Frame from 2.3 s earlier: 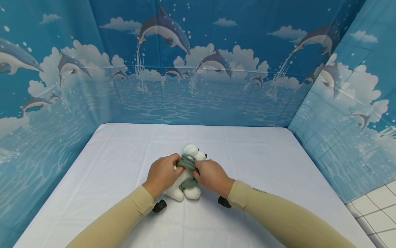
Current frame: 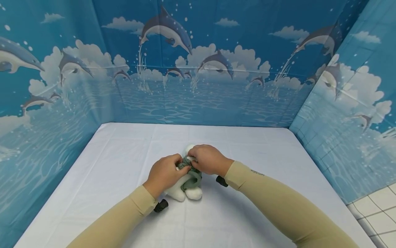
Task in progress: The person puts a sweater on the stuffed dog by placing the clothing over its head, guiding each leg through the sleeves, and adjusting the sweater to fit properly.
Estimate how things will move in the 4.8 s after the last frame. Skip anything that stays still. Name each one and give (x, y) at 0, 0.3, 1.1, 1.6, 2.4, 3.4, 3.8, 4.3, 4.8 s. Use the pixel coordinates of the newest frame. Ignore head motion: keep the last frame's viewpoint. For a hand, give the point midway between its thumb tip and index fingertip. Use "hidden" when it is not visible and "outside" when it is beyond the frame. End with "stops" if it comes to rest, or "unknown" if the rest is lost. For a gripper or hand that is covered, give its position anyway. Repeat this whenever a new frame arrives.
white stuffed dog: (186, 176) (186, 176) (188, 174) (188, 173) (189, 173) (190, 173) (191, 168) stops
small green sweater: (192, 174) (191, 175) (193, 176) (190, 174) (191, 175) (192, 175) (191, 169) (193, 165) (193, 165)
left hand: (192, 169) (190, 170) (190, 172) (185, 176) (191, 170) (187, 175) (187, 168) (190, 168) (192, 170)
right hand: (197, 162) (197, 162) (195, 160) (204, 159) (200, 162) (204, 163) (207, 161) (212, 178) (202, 156)

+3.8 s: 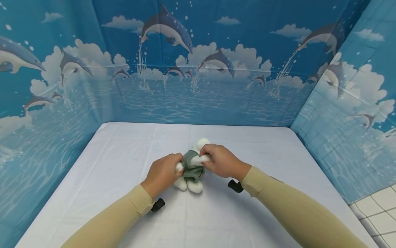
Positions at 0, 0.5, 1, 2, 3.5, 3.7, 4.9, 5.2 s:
small green sweater: (192, 169) (193, 164) (194, 165) (190, 160) (189, 166) (190, 167) (191, 172) (191, 173)
right hand: (208, 161) (213, 178) (203, 155) (203, 158) (204, 159) (201, 157) (206, 163) (200, 163)

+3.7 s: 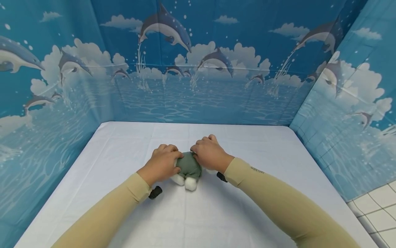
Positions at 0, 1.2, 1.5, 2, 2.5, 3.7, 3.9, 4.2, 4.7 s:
left hand: (188, 164) (184, 171) (186, 171) (189, 172) (187, 173) (187, 176) (187, 177) (185, 178) (187, 174)
right hand: (200, 156) (205, 162) (199, 161) (202, 158) (207, 158) (203, 172) (204, 170) (210, 165) (205, 165)

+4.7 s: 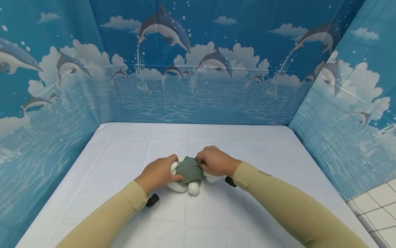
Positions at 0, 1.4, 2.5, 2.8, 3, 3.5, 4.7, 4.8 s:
small green sweater: (190, 170) (189, 171) (191, 170) (191, 170) (191, 171) (192, 175) (182, 173) (182, 171)
right hand: (205, 165) (207, 169) (203, 164) (205, 167) (211, 169) (202, 166) (209, 154) (209, 154)

